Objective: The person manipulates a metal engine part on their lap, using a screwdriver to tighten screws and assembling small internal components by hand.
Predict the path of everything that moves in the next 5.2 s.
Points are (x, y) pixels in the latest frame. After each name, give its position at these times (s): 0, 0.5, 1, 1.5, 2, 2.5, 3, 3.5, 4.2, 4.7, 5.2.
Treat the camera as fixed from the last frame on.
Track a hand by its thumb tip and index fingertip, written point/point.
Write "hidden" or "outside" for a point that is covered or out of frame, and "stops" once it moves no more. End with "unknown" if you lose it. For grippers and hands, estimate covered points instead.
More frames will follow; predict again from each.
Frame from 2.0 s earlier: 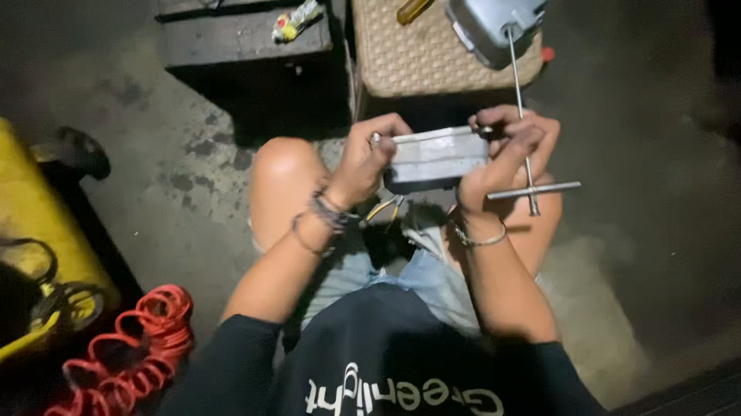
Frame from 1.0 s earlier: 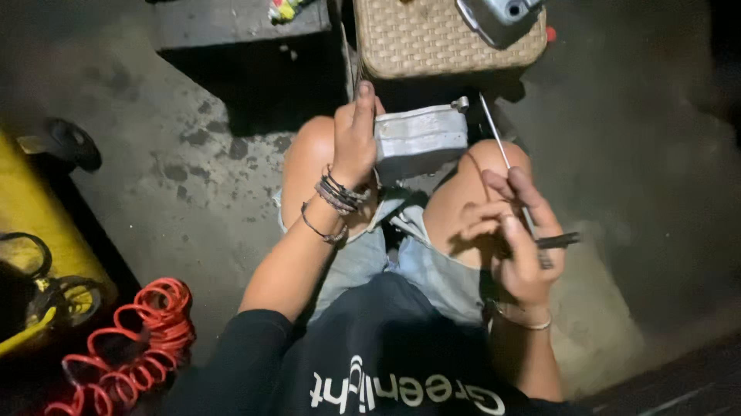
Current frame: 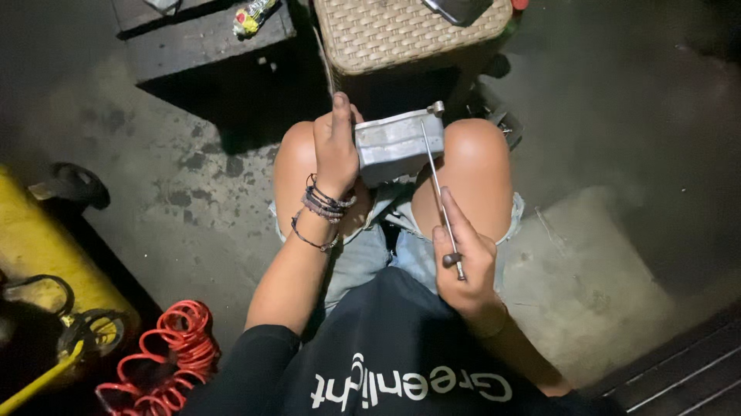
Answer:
metal T-handle screwdriver: (442, 202) (438, 219) (412, 221) (443, 207) (432, 208) (406, 219) (419, 219) (423, 216) (428, 210) (431, 230) (419, 217)
left hand: (334, 97)/(361, 136) (325, 100)/(364, 138) (344, 126)/(361, 150) (351, 123)/(368, 136) (327, 137)/(367, 148) (330, 134)/(367, 150) (335, 138)/(368, 152) (335, 138)/(369, 157) (336, 138)/(367, 158) (332, 138)/(367, 156) (323, 152)/(368, 164)
right hand: (447, 231)/(446, 195) (437, 239)/(437, 205) (416, 252)/(416, 217) (444, 231)/(452, 197) (432, 238)/(439, 209) (419, 246)/(414, 213) (428, 250)/(423, 220) (432, 248)/(434, 220) (434, 246)/(435, 216) (434, 253)/(442, 232) (417, 254)/(423, 221)

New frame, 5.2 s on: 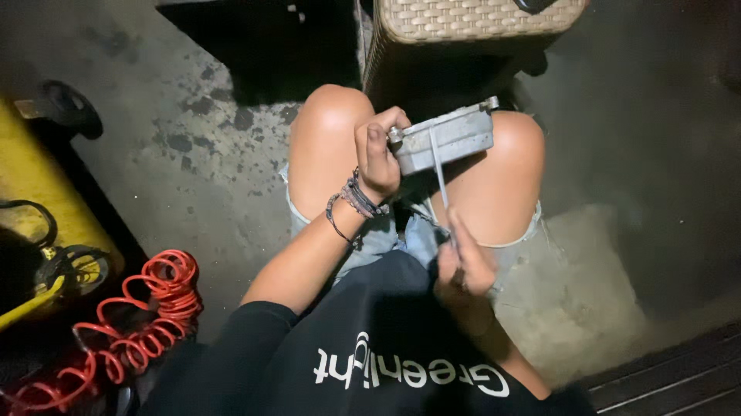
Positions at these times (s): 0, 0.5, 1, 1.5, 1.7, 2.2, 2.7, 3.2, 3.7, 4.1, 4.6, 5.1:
metal T-handle screwdriver: (447, 208) (439, 215) (456, 217) (461, 219) (483, 200) (480, 198) (474, 215) (503, 201) (499, 218) (477, 212) (467, 221) (463, 212)
left hand: (369, 123)/(407, 144) (366, 129)/(408, 146) (370, 121)/(408, 142) (370, 118)/(405, 140) (370, 120)/(404, 144) (375, 119)/(405, 138) (391, 125)/(397, 153) (397, 112)/(400, 141) stops
right hand: (439, 245)/(450, 213) (444, 255)/(448, 221) (464, 261)/(457, 238) (458, 257)/(469, 231) (479, 234)/(490, 204) (475, 230)/(484, 202) (467, 247)/(478, 221) (497, 226)/(504, 209) (499, 230)/(500, 201) (479, 250)/(491, 217) (484, 257)/(481, 230) (465, 247)/(458, 228)

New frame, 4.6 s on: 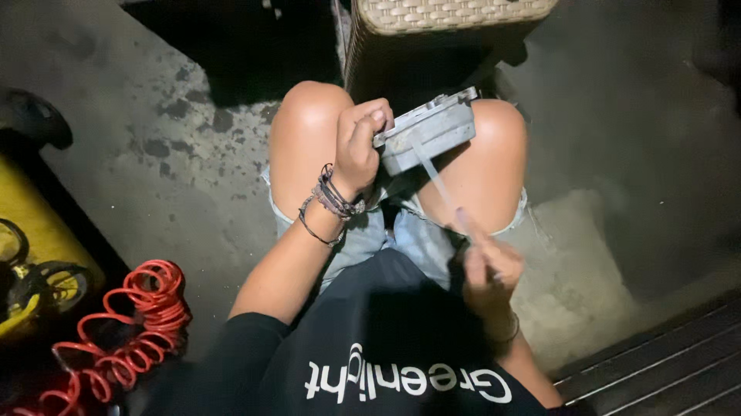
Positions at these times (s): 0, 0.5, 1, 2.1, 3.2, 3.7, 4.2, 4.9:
metal T-handle screwdriver: (455, 214) (451, 205) (471, 204) (462, 204) (471, 201) (485, 212) (475, 198) (472, 197)
right hand: (474, 249)/(470, 222) (455, 240)/(446, 221) (481, 240)/(467, 226) (463, 233)/(448, 220) (477, 233)/(462, 221) (495, 249)/(478, 234) (481, 230)/(463, 219) (480, 226)/(460, 213)

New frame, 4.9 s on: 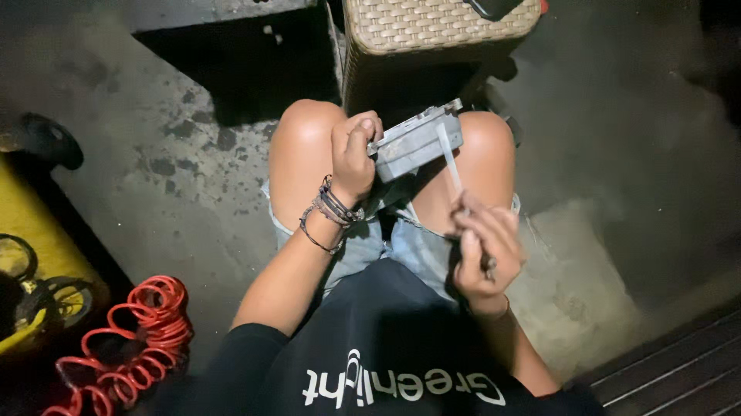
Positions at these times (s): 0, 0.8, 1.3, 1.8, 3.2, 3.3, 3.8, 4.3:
metal T-handle screwdriver: (463, 201) (441, 214) (450, 215) (458, 211) (437, 225) (454, 213) (432, 219) (445, 208)
right hand: (472, 228)/(453, 217) (449, 242)/(435, 234) (458, 245)/(443, 235) (468, 244)/(450, 232) (450, 259)/(432, 248) (463, 245)/(448, 236) (440, 251)/(428, 243) (453, 235)/(439, 233)

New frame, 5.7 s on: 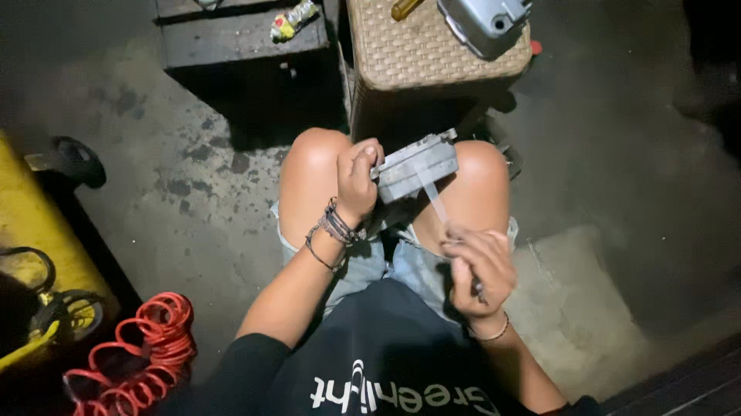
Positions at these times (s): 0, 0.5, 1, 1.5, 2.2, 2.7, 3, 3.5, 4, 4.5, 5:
metal T-handle screwdriver: (448, 231) (480, 216) (463, 221) (461, 210) (465, 191) (453, 201) (478, 211) (485, 211) (422, 238) (430, 231) (445, 226)
left hand: (372, 145)/(375, 171) (375, 151)/(377, 178) (374, 149)/(374, 177) (369, 135)/(375, 163) (371, 131)/(377, 151) (372, 139)/(377, 166) (374, 141)/(378, 168) (374, 144)/(375, 171) (365, 136)/(380, 167) (366, 131)/(380, 166) (371, 126)/(386, 163)
right hand: (457, 255)/(443, 251) (487, 240)/(474, 238) (465, 252)/(456, 244) (467, 237)/(456, 230) (469, 212)/(457, 210) (456, 229)/(446, 224) (482, 235)/(470, 233) (488, 233)/(477, 231) (435, 262)/(424, 265) (437, 263)/(428, 260) (453, 262)/(441, 258)

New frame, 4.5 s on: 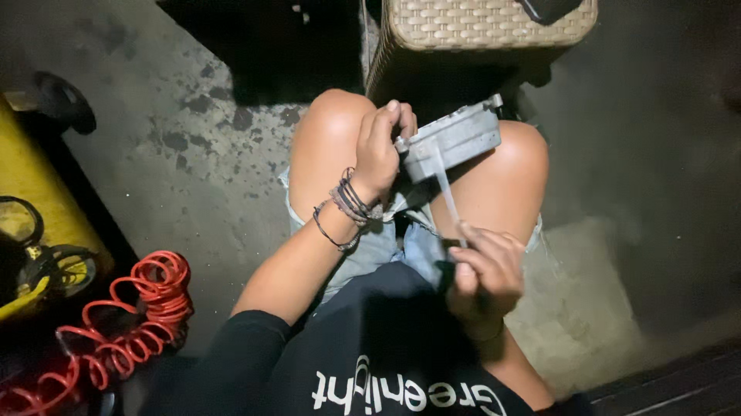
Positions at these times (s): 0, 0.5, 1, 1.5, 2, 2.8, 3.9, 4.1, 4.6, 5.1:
gray metal engine cover: (452, 140) (462, 140) (454, 139) (457, 141) (461, 141) (468, 158) (465, 149) stops
metal T-handle screwdriver: (457, 225) (475, 220) (474, 225) (465, 234) (477, 228) (476, 244) (473, 250) (467, 250) (468, 251) (461, 251)
left hand: (396, 100)/(406, 143) (403, 95)/(415, 140) (399, 116)/(408, 154) (407, 120)/(411, 158) (410, 119)/(411, 157) (417, 138)/(414, 165) (416, 128)/(415, 157) stops
right hand: (462, 262)/(451, 255) (479, 263)/(465, 255) (481, 270)/(469, 258) (478, 271)/(462, 264) (490, 271)/(473, 262) (486, 282)/(470, 272) (480, 286)/(466, 273) (477, 288)/(463, 276) (477, 288)/(462, 277) (472, 288)/(458, 280)

